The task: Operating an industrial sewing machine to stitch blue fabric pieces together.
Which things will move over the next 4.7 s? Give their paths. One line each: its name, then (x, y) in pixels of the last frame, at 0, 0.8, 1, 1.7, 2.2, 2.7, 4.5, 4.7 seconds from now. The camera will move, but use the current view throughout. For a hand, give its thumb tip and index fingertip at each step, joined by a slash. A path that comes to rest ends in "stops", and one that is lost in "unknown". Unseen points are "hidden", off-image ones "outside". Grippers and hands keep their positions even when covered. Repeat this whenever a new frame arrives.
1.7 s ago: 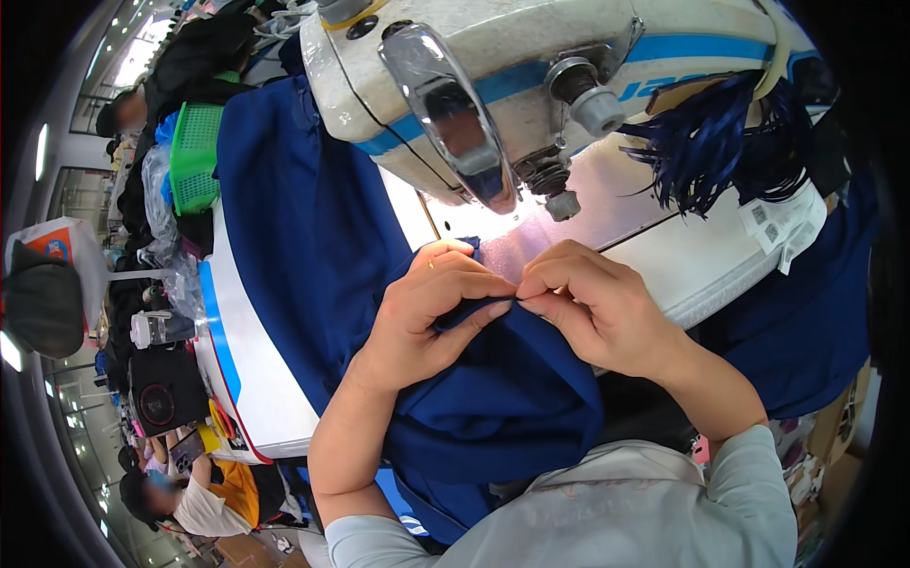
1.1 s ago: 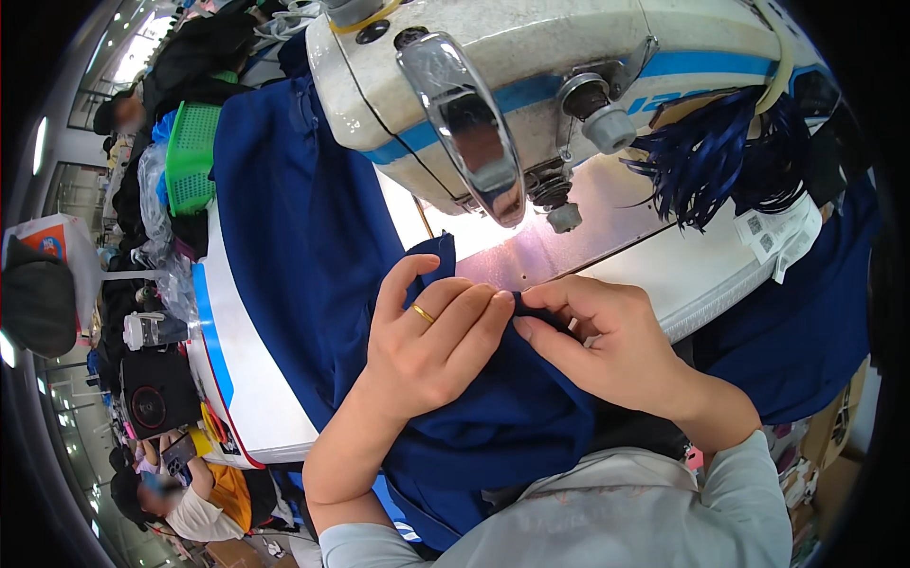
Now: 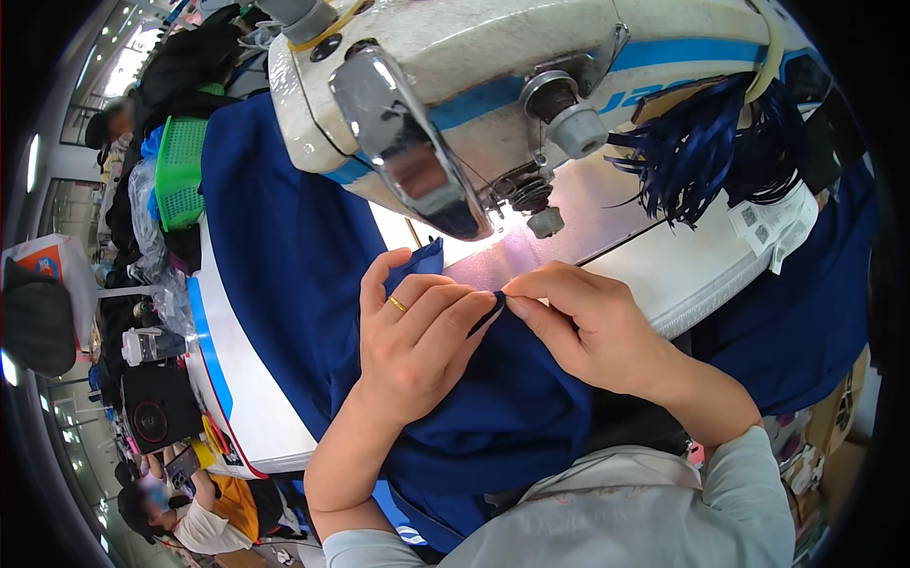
navy blue garment: (348, 298) (349, 303) (345, 304) (352, 306) (341, 287) (405, 369) (355, 347) (349, 363)
left hand: (482, 314)/(485, 298) (483, 314)/(477, 304) (485, 316)/(476, 305) (490, 315)/(487, 305) (487, 259)/(477, 240) (468, 281)/(462, 258) (491, 317)/(483, 276) (476, 298)/(467, 265)
right hand: (519, 308)/(512, 291) (516, 313)/(510, 297) (516, 317)/(510, 300) (511, 305)/(512, 302) (522, 301)/(534, 273) (526, 318)/(498, 269) (530, 323)/(503, 266) (522, 309)/(528, 267)

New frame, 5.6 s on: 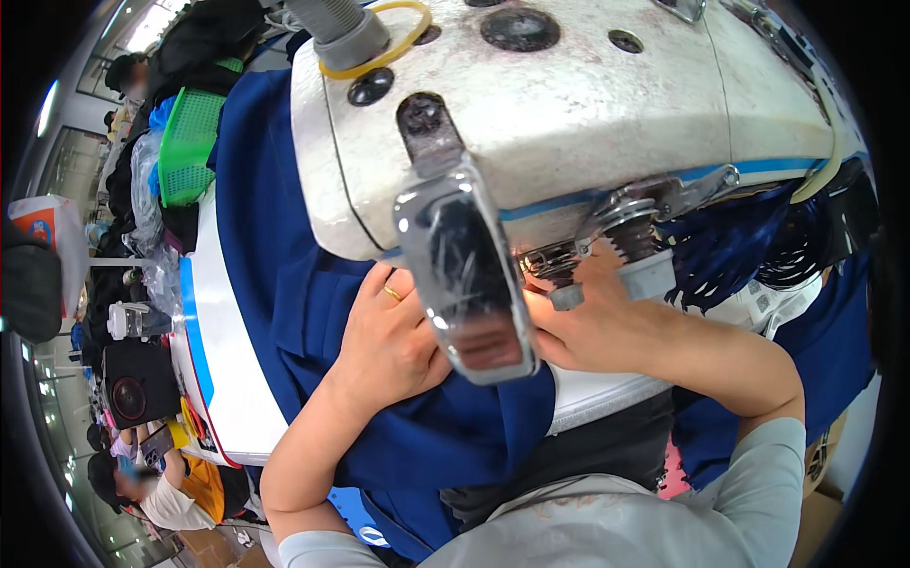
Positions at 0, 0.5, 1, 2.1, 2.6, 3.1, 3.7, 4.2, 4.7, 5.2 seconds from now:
navy blue garment: (327, 312) (330, 315) (331, 303) (333, 291) (332, 289) (337, 276) (339, 274) (343, 304) (335, 313) (332, 308)
left hand: (448, 334)/(474, 312) (464, 312)/(473, 271) (464, 306)/(475, 269) (463, 306)/(461, 289) (461, 304)/(464, 283) (468, 304)/(469, 277) (471, 304)/(473, 264) (463, 348)/(461, 305) (458, 315)/(448, 308) (450, 327)/(441, 318)
right hand: (508, 341)/(540, 313) (504, 329)/(540, 305) (509, 328)/(542, 303) (505, 336)/(541, 317) (519, 328)/(499, 277) (507, 335)/(533, 300) (517, 327)/(513, 269) (529, 375)/(498, 329) (529, 387)/(498, 340) (497, 341)/(490, 310)

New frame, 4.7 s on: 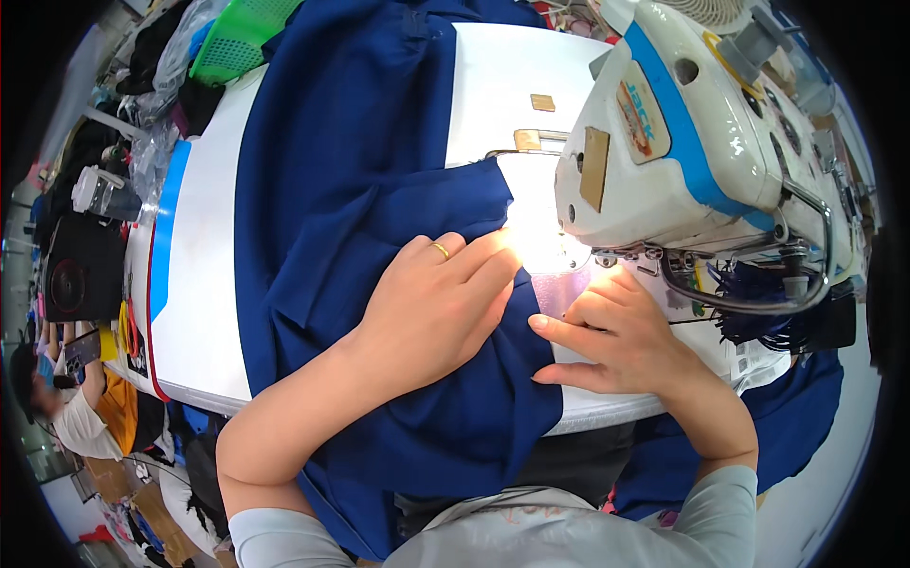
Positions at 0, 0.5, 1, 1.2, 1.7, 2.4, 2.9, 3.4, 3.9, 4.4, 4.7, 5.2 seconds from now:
navy blue garment: (363, 248) (365, 241) (368, 237) (371, 225) (324, 244) (252, 314) (318, 335) (359, 257) (355, 241) (377, 318) (384, 317) (422, 272)
left hand: (502, 292)/(500, 281) (492, 302)/(498, 288) (486, 308)/(492, 307) (484, 298)/(486, 291) (424, 226)/(416, 222) unknown
right hand: (541, 384)/(534, 328) (528, 329)/(539, 296) (532, 323)/(538, 306) (526, 313)/(533, 292) (472, 377)/(507, 365) (399, 444)/(423, 436) (434, 457)/(432, 426) (442, 430)/(438, 391) (388, 464)/(370, 426) (497, 456)/(476, 436) (494, 446)/(474, 428) (531, 420)/(513, 417)

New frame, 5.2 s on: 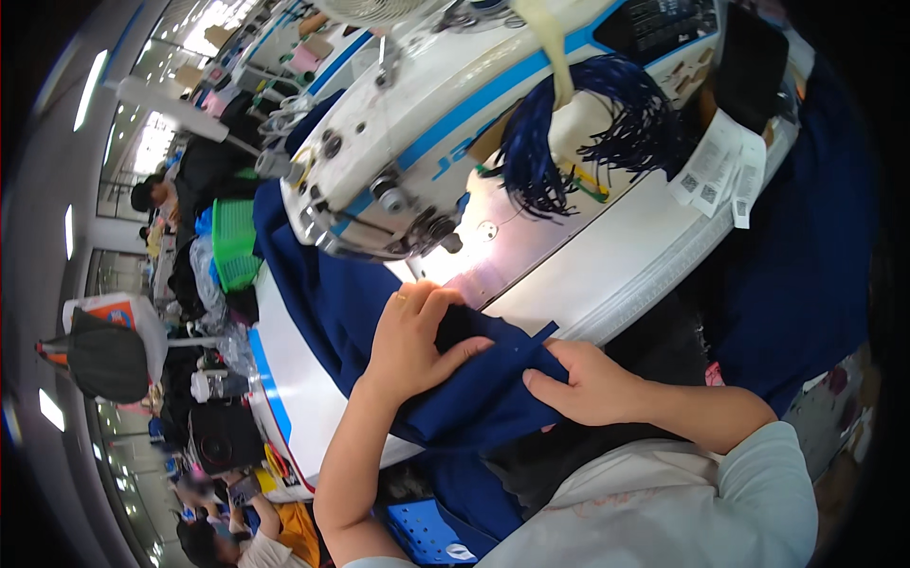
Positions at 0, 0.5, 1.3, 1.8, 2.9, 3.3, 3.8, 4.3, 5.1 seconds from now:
left hand: (483, 339)/(457, 306) (490, 340)/(444, 345) (473, 344)/(475, 324) (470, 346)/(474, 333) (474, 347)/(466, 334) (472, 346)/(465, 335) (473, 347)/(472, 334) (469, 327)/(467, 322) (469, 299)/(461, 288)
right hand: (524, 379)/(517, 384) (514, 378)/(516, 346) (506, 328)/(499, 319) (508, 345)/(500, 333) (492, 341)/(487, 340) (491, 343)/(486, 338) (491, 343)/(485, 334) (486, 343)/(475, 326) (484, 298)/(493, 305)

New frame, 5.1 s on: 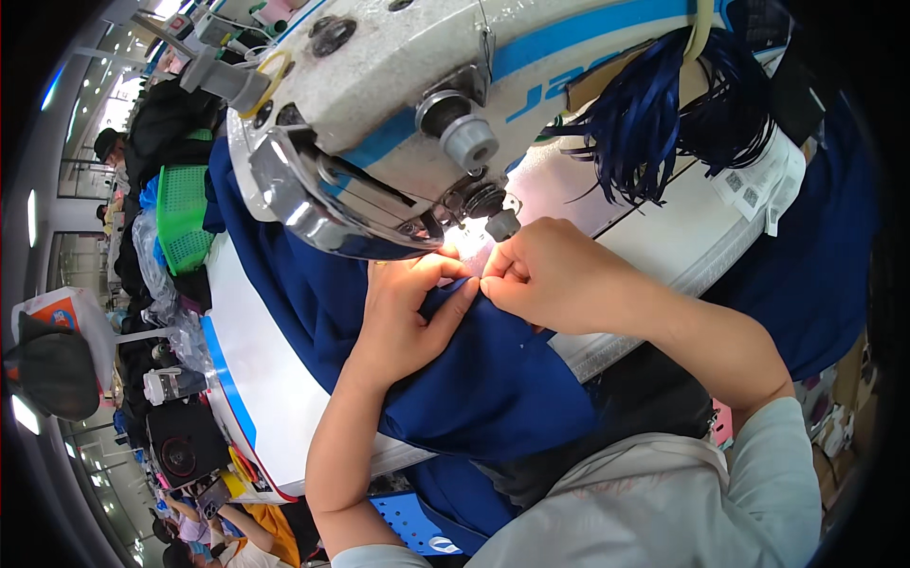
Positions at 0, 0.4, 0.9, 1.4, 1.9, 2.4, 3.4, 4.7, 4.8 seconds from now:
navy blue garment: (355, 319) (354, 309) (392, 374) (345, 314) (355, 312) (349, 286) (344, 261) stops
left hand: (471, 288)/(462, 274) (476, 289)/(464, 279) (473, 293)/(453, 281) (463, 281)/(444, 251) (498, 339)/(479, 288) (485, 315)/(472, 268) (463, 286)/(457, 262) (462, 279)/(451, 249) (463, 282)/(455, 249)
right hand: (492, 288)/(501, 295) (507, 306)/(500, 275) (537, 316)/(496, 286) (537, 316)/(494, 279) (538, 314)/(495, 278) (516, 312)/(487, 262) (516, 287)/(494, 236) (502, 272)/(479, 240) (501, 273)/(479, 241)

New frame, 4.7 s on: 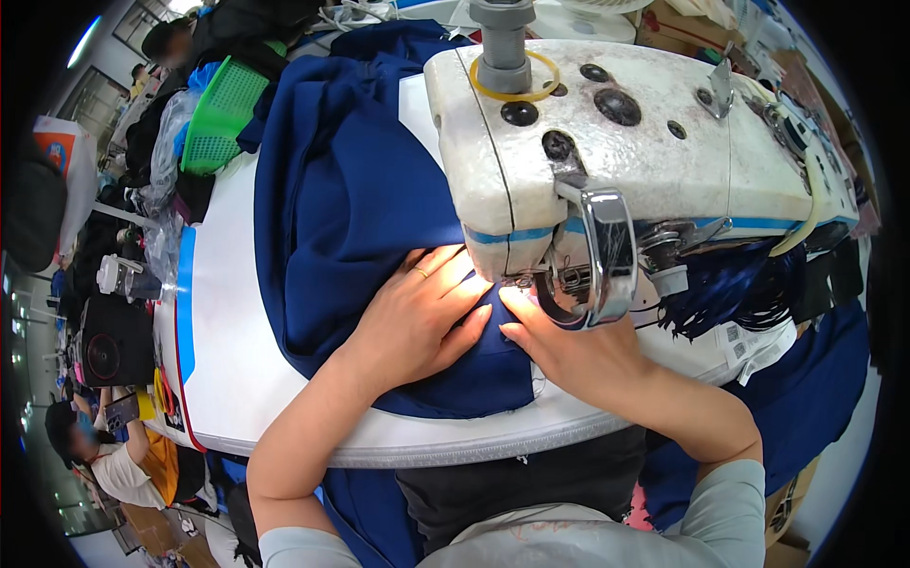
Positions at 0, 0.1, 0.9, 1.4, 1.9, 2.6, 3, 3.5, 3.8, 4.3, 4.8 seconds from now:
navy blue garment: (370, 248) (369, 249) (367, 269) (371, 273) (367, 269) (366, 276) (374, 293) (388, 300) (382, 301) (406, 313) (391, 336)
green and yellow scissors: hidden hidden hidden hidden hidden hidden hidden (614, 231) (614, 231) (630, 219) (632, 397)
left hand: (477, 321)/(480, 289) (477, 323)/(483, 291) (469, 350)/(478, 306) (463, 365)/(475, 322) (464, 378)/(477, 334) (461, 346)/(469, 307) (469, 366)/(470, 356) (474, 424)/(500, 414) (470, 434)/(495, 428) (489, 432)/(496, 428) (493, 430)/(485, 430)
right hand: (514, 329)/(510, 294) (514, 330)/(510, 294) (509, 359)/(502, 321) (506, 365)/(499, 311) (521, 342)/(527, 299) (523, 344)/(526, 323) (531, 381)/(528, 370) (552, 409)/(547, 396) (617, 248)/(614, 224) (610, 204)/(620, 194) (654, 424)/(653, 364)

